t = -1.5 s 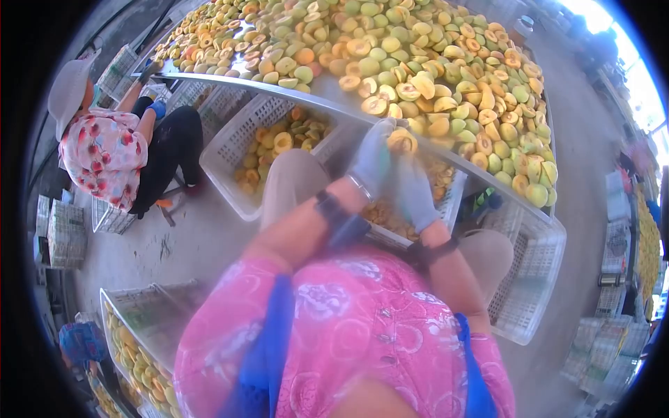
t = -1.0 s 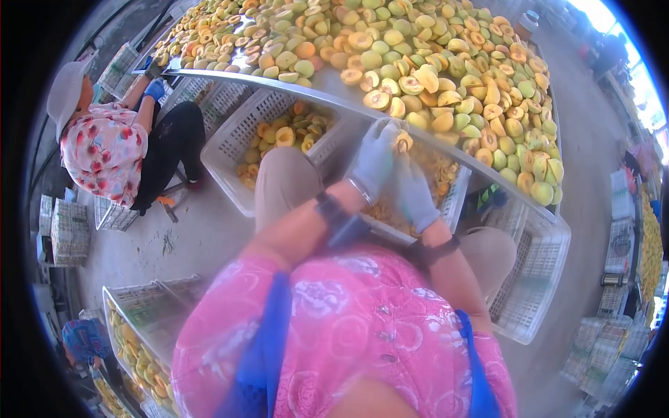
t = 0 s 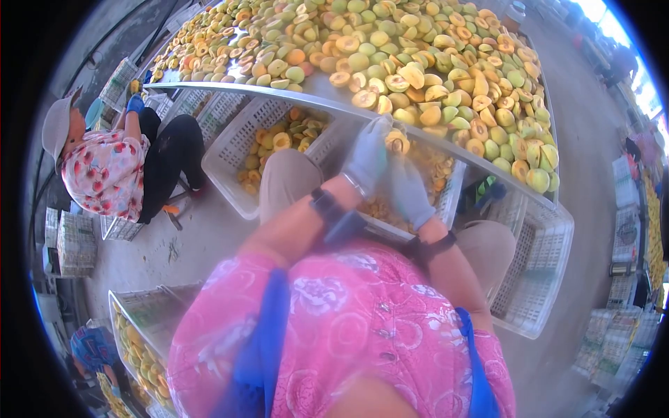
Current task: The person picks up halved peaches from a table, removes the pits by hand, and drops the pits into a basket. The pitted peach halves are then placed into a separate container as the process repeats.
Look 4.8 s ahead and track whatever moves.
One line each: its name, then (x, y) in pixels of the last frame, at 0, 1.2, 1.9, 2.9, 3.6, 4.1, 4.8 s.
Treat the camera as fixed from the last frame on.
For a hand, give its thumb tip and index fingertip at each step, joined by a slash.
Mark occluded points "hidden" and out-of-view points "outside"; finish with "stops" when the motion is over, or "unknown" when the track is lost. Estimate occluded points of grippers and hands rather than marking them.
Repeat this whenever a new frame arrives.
yellow peach half: (396, 142) (400, 147) (391, 147) (380, 153) hidden hidden hidden
yellow peach half: (364, 99) (364, 99) (364, 99) (364, 99) (370, 102) (375, 104) (401, 137)
left hand: (389, 120)/(400, 123) (402, 116)/(409, 139) (391, 113)/(404, 136) (377, 121)/(400, 137) (365, 102)/(354, 95) (374, 99)/(378, 91) (393, 121)/(408, 121)
right hand: (399, 152)/(388, 166) (389, 169)/(380, 176) (385, 182)/(384, 170) (383, 171)/(379, 186) (403, 149)/(398, 165) (402, 151)/(390, 153) (409, 150)/(402, 145)

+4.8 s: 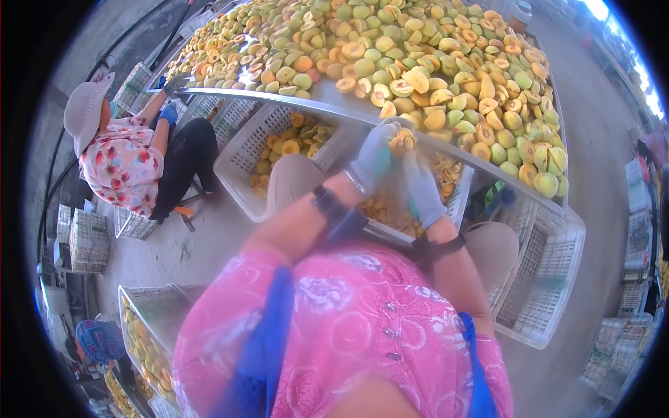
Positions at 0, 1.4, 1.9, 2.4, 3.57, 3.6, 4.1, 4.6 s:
yellow peach half: (401, 141) (389, 156) hidden hidden hidden hidden hidden hidden
yellow peach half: (346, 85) (346, 85) (346, 85) (351, 84) (400, 143) (399, 142) hidden hidden
small metal pitting knife: (408, 148) hidden (401, 145) (390, 145) hidden hidden hidden hidden
left hand: (394, 125)/(409, 125) (388, 119)/(402, 143) (340, 89)/(332, 87) (353, 88)/(341, 77) (394, 133)/(405, 139) (393, 130)/(406, 138) (386, 116)/(405, 140) (372, 115)/(392, 149)
right hand: (410, 154)/(404, 149) (389, 171)/(387, 184) (408, 151)/(393, 160) (393, 157)/(383, 165) (398, 165)/(389, 168) (396, 166)/(388, 168) (382, 173)/(377, 190) (371, 189)/(340, 190)

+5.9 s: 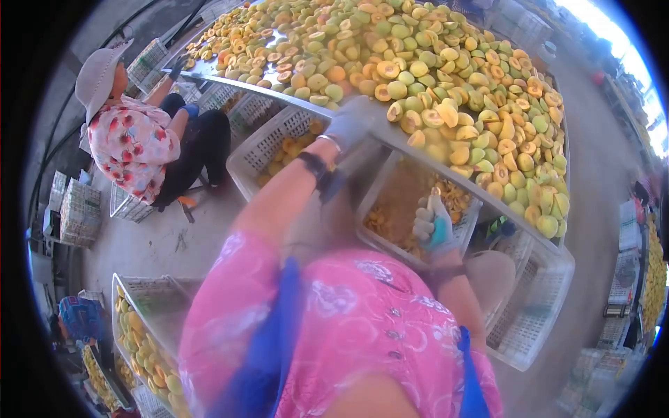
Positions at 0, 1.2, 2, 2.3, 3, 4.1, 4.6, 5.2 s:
yellow peach half: (396, 111) (396, 111) (396, 111) (396, 111) (396, 111) hidden hidden (371, 132)
small metal pitting knife: (436, 189) (421, 174) (412, 174) (409, 180) hidden (433, 187) (423, 196) (405, 180)
left hand: (369, 117)/(366, 106) (413, 163)/(416, 145) (404, 147)/(420, 153) (398, 139)/(419, 158) (404, 151)/(415, 186) (400, 127)/(395, 114) (421, 127)/(416, 110) (360, 121)/(385, 124)
right hand: (438, 196)/(426, 205) (427, 181)/(414, 188) (411, 180)/(405, 184) (405, 186)/(401, 192) (405, 197)/(400, 214) (435, 196)/(424, 204) (424, 202)/(421, 217) (407, 186)/(399, 196)

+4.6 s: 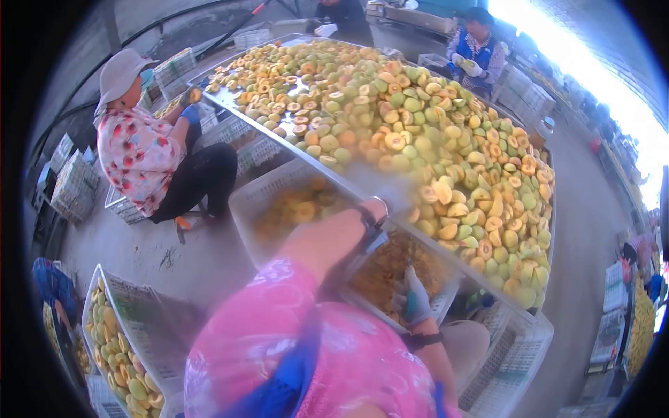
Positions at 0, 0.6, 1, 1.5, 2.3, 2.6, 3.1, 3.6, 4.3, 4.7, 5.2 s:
yellow peach half: hidden (371, 203) (384, 223) (388, 233) (389, 246) (392, 254) (390, 260) (389, 251) hidden hidden hidden
yellow peach half: hidden hidden (403, 202) (403, 202) (403, 202) (403, 202) (403, 202) (403, 202) (411, 201) (413, 218) (412, 244)
small metal pitting knife: (409, 265) (394, 251) (397, 233) (391, 240) hidden hidden hidden hidden (426, 254) (422, 250) (418, 255)
left hand: (416, 202)/(414, 185) (363, 191)/(384, 197) (394, 226)/(395, 209) (380, 214)/(399, 219) (392, 217)/(406, 236) (402, 226)/(405, 252) (404, 235)/(405, 262) (390, 220)/(404, 241) (413, 204)/(407, 183) (414, 212)/(419, 209) (415, 237)/(422, 231)
right hand: (409, 271)/(404, 285) (396, 256)/(387, 264) (393, 247)/(390, 245) (377, 257)/(391, 243) (392, 261)/(382, 263) (387, 266)/(381, 272) (392, 279)/(379, 284) (393, 269)/(383, 277) (426, 262)/(415, 268) (430, 261)/(419, 267) (421, 261)/(413, 261)

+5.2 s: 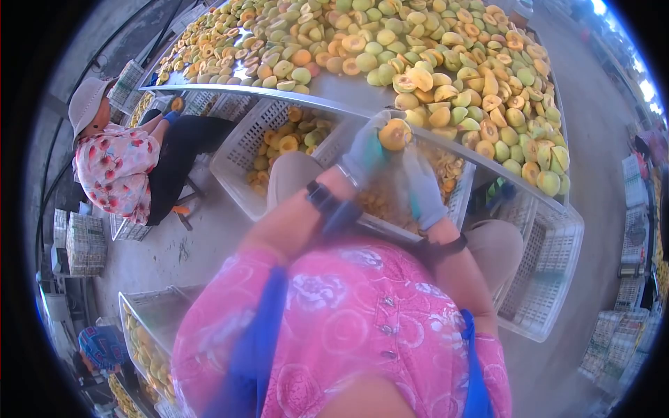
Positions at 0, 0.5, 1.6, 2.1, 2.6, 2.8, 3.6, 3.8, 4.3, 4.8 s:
yellow peach half: (394, 134) (399, 142) (399, 159) (392, 161) (385, 162) (376, 166) (355, 162) (307, 141) hidden hidden
small metal pitting knife: (407, 146) (403, 152) hidden hidden hidden hidden hidden hidden (434, 146) (484, 132)
left hand: (395, 124)/(403, 117) (390, 127)/(403, 126) (400, 125)/(409, 159) (393, 124)/(406, 163) (377, 121)/(401, 157) (387, 138)/(393, 171) (348, 133)/(367, 150) (298, 114)/(319, 120) (403, 149)/(404, 144) (423, 83)/(421, 61)
right hand: (412, 152)/(403, 155) (405, 157)/(404, 153) (393, 177)/(383, 184) (397, 179)/(400, 196) (388, 179)/(383, 194) (376, 183)/(370, 200) (374, 191)/(361, 191) (397, 188)/(390, 181) (420, 167)/(428, 148) (476, 134)/(472, 133)

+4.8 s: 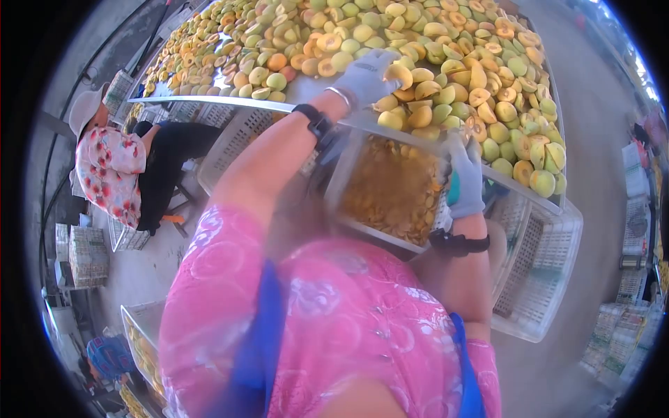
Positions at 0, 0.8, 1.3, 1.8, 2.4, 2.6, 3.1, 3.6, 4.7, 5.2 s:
orange peach half: (398, 76) (369, 115) (368, 140) (369, 149) (360, 149) (368, 149) (355, 151) (344, 155) (350, 155) (370, 155)
small metal pitting knife: (464, 134) (392, 133) (383, 149) (364, 163) (361, 163) (361, 162) (364, 175) (332, 174) (349, 173) (365, 170)
left hand: (398, 81)/(396, 58) (372, 105)/(382, 97) (351, 123)/(372, 120) (353, 129)/(369, 130) (354, 136)/(362, 131) (359, 139)/(364, 127) (342, 134)/(352, 137) (328, 127)/(353, 140) (332, 127)/(350, 146) (357, 118)/(377, 136)
right hand: (456, 137)/(452, 135) (395, 155)/(396, 142) (381, 166)/(386, 147) (362, 175)/(367, 171) (357, 167)/(357, 172) (358, 166)/(360, 171) (351, 186)/(351, 168) (371, 168)/(327, 196) (350, 177)/(345, 192) (369, 169)/(350, 189)

